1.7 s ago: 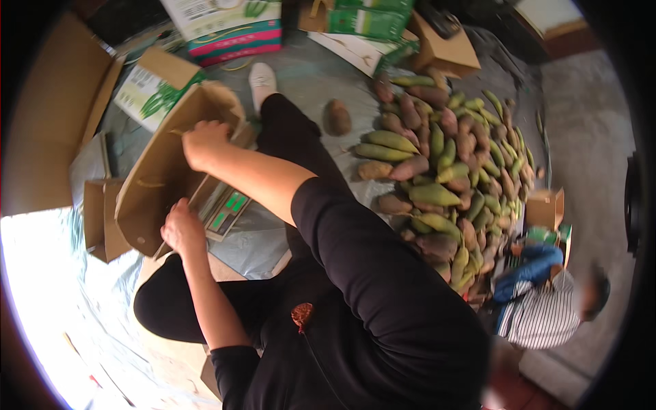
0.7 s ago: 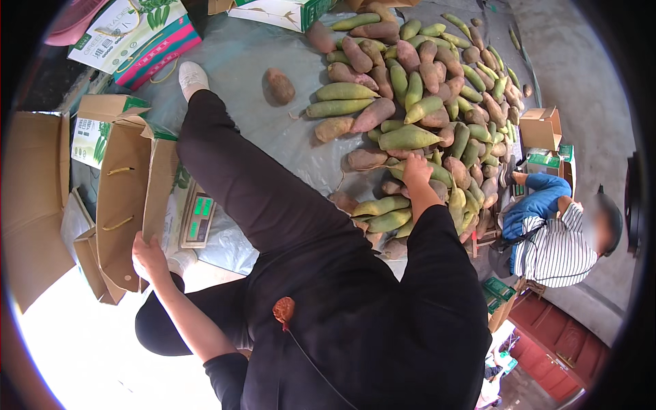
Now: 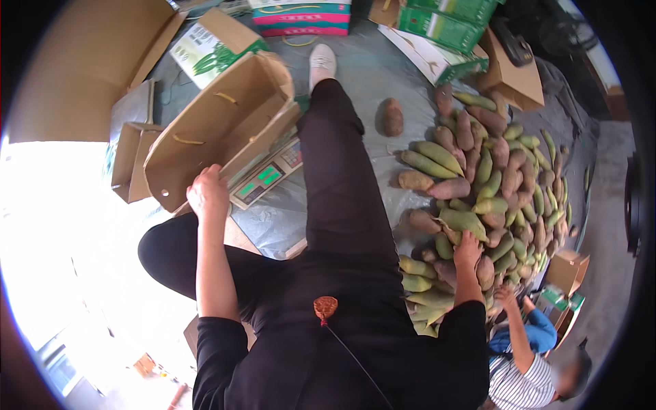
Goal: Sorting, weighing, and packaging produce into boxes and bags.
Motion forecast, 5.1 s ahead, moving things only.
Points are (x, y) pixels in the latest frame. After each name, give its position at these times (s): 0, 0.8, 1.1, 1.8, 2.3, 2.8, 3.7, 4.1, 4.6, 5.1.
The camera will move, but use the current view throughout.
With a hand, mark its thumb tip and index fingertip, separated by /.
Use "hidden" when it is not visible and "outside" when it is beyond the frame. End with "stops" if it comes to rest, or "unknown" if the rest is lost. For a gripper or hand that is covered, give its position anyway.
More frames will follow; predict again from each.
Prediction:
open cardboard produce box with yellow rope handles: (220, 128) (225, 130) (229, 130) (227, 140) (230, 134) (226, 134) (210, 131) (224, 127) (221, 132) (219, 137)
long green radish with a root tail: hidden (284, 48) (216, 113) (244, 131) (244, 126) (248, 122) stops
large purple radish: (449, 274) (449, 274) (449, 274) (449, 274) (449, 274) (449, 274) (449, 271) (453, 266) (426, 129) (176, 149)
left hand: (223, 180)/(219, 171) (223, 181)/(227, 176) (227, 178)/(231, 175) (229, 184)/(233, 181) (228, 178)/(229, 179) (217, 177)/(215, 168) (212, 176)/(209, 168) (224, 178)/(219, 168) (227, 177)/(222, 168) (251, 194)/(243, 175)
right hand: (460, 244)/(465, 232) (296, 56)/(299, 5) (222, 117)/(203, 108) (273, 131)/(274, 120) (280, 134)/(273, 125) (395, 123)/(394, 105) (458, 267)/(469, 277) (455, 261)/(474, 267) (446, 144)/(482, 105) (210, 140)/(183, 127)

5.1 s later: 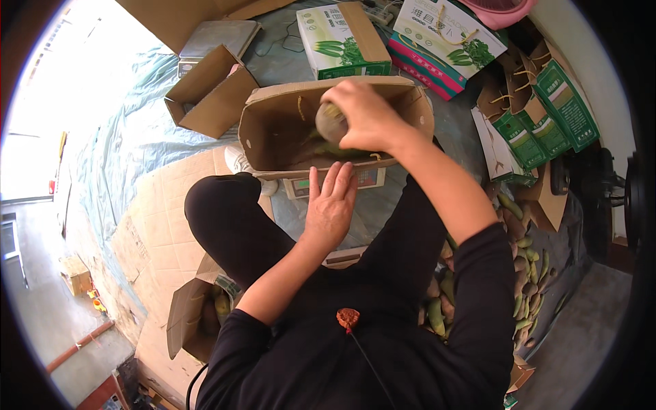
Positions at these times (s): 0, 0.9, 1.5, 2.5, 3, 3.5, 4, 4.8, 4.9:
large purple radish: (333, 121) hidden hidden hidden (310, 159) stops
tapered green radish: hidden hidden hidden (419, 341) (504, 234) (298, 119) (321, 126) stops
left hand: (349, 199)/(352, 179) (341, 199)/(343, 186) (339, 197)/(342, 182) (344, 204)/(346, 193) (346, 202)/(345, 195) (348, 204)/(345, 199) (348, 207)/(347, 197) (338, 201)/(340, 189) (338, 201)/(339, 189)
right hand: (346, 131)/(329, 101) (458, 171)/(459, 151) (432, 330)/(438, 324) (415, 341)/(423, 346) (497, 245)/(520, 231) (324, 137)/(315, 108) (390, 127)/(392, 102) (402, 304)/(410, 294) (393, 314)/(400, 299)

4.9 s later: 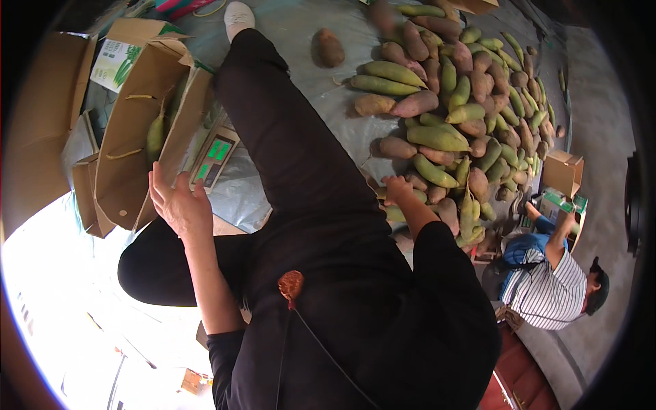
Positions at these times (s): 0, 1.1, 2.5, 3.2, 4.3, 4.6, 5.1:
long pale green radish: (387, 195) outside (170, 121) stops
plump brown radish: hidden hidden (365, 183) hidden (151, 62) (133, 156) (148, 177)
left hand: (196, 182)/(185, 176) (205, 184)/(195, 177) (195, 184)/(188, 179) (179, 198)/(168, 190) (188, 206)/(175, 198) stops
right hand: (389, 202)/(385, 183) (319, 2)/outside (385, 186)/(392, 180) (364, 176)/(364, 166) (122, 121)/(86, 79) (123, 180)/(96, 164) (301, 39)/(301, 22)

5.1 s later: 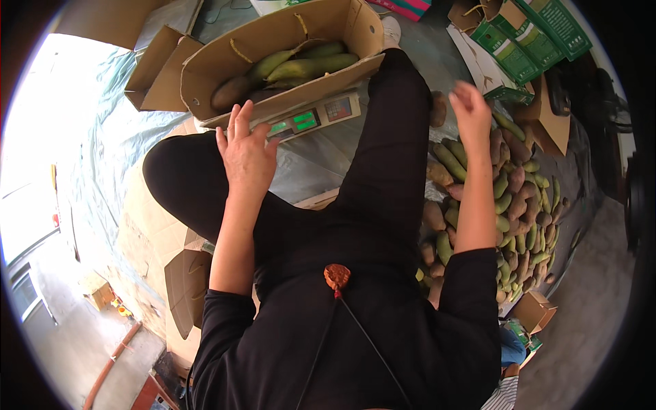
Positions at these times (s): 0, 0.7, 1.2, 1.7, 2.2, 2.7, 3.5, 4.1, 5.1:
oblong reddish-brown radish: (434, 215) (434, 215) (427, 210) (425, 215) (428, 207) (475, 99) (280, 88) stops
left hand: (273, 141)/(268, 130) (268, 132)/(265, 117) (260, 137)/(256, 122) (262, 140)/(257, 126) (269, 141)/(267, 129) (274, 139)/(269, 134) (271, 140)/(268, 130) (267, 135)/(264, 124) (263, 133)/(260, 122)
right hand: (450, 98)/(456, 86) (402, 209)/(397, 211) (419, 211)/(425, 203) (427, 219)/(432, 204) (424, 216)/(436, 201) (478, 110)/(500, 90) (354, 53)/(355, 26) (423, 204)/(423, 203) (410, 198)/(402, 200)

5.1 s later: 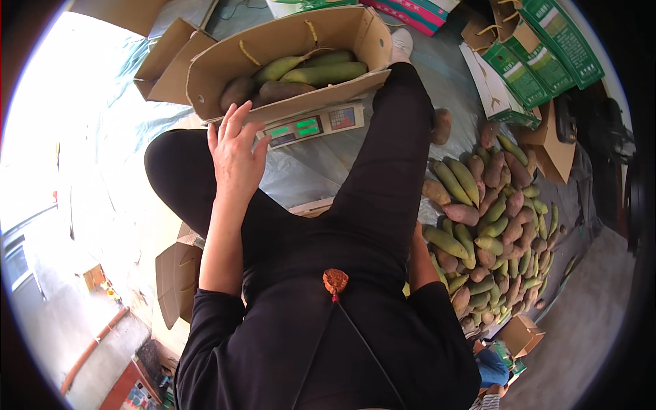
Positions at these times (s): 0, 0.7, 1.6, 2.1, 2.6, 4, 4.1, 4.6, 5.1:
open cardboard produce box with yellow rope handles: (289, 64) (289, 64) (286, 64) (281, 67) (221, 68) (158, 255) stops
cardboard produce box with green and white flap: (179, 277) (179, 277) (179, 277) (179, 277) (179, 277) (179, 277) (179, 277) (218, 295) (224, 311)
left hand: (262, 138)/(260, 127) (161, 141)/(155, 134) (197, 91)/(197, 90) (195, 83)/(204, 89) (157, 98)/(171, 102) (207, 204)/(198, 194) (235, 195)/(222, 188) (262, 238)/(245, 237) (279, 287)/(256, 284)
right hand: (405, 213)/(397, 214) (437, 171)/(436, 167) (394, 34)/(391, 33) (385, 25)/(385, 27) outside (117, 161)/(121, 156) (120, 136)/(123, 130) outside (301, 5)/(292, 5)

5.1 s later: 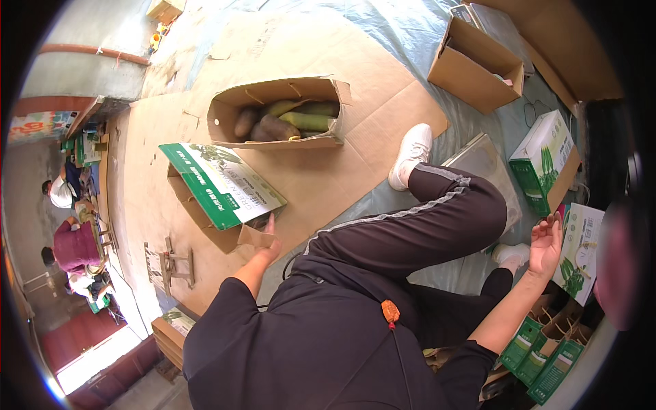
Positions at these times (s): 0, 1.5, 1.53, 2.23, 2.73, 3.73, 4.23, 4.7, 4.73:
open cardboard produce box with yellow rope handles: (277, 113) (254, 149) (254, 149) (251, 153) (245, 155) hidden hidden hidden hidden
cardboard produce box with green and white flap: (223, 197) (205, 201) (205, 201) (205, 201) (205, 201) hidden hidden hidden hidden
left hand: (282, 241)/(271, 216) (253, 212)/(258, 208) (253, 214)/(258, 210) (199, 149)/(193, 147) (207, 165)/(206, 162) (510, 193)/(526, 189) (507, 218)/(520, 217) (516, 226)/(526, 221) (515, 226)/(525, 220)
right hand: (556, 223)/(555, 211) (540, 242)/(541, 232) (540, 241)/(540, 231) (532, 248)/(533, 238) (528, 254)/(529, 249) (520, 343)/(522, 340) (564, 350)/(566, 363) (587, 325)/(590, 343) (586, 324)/(589, 342)

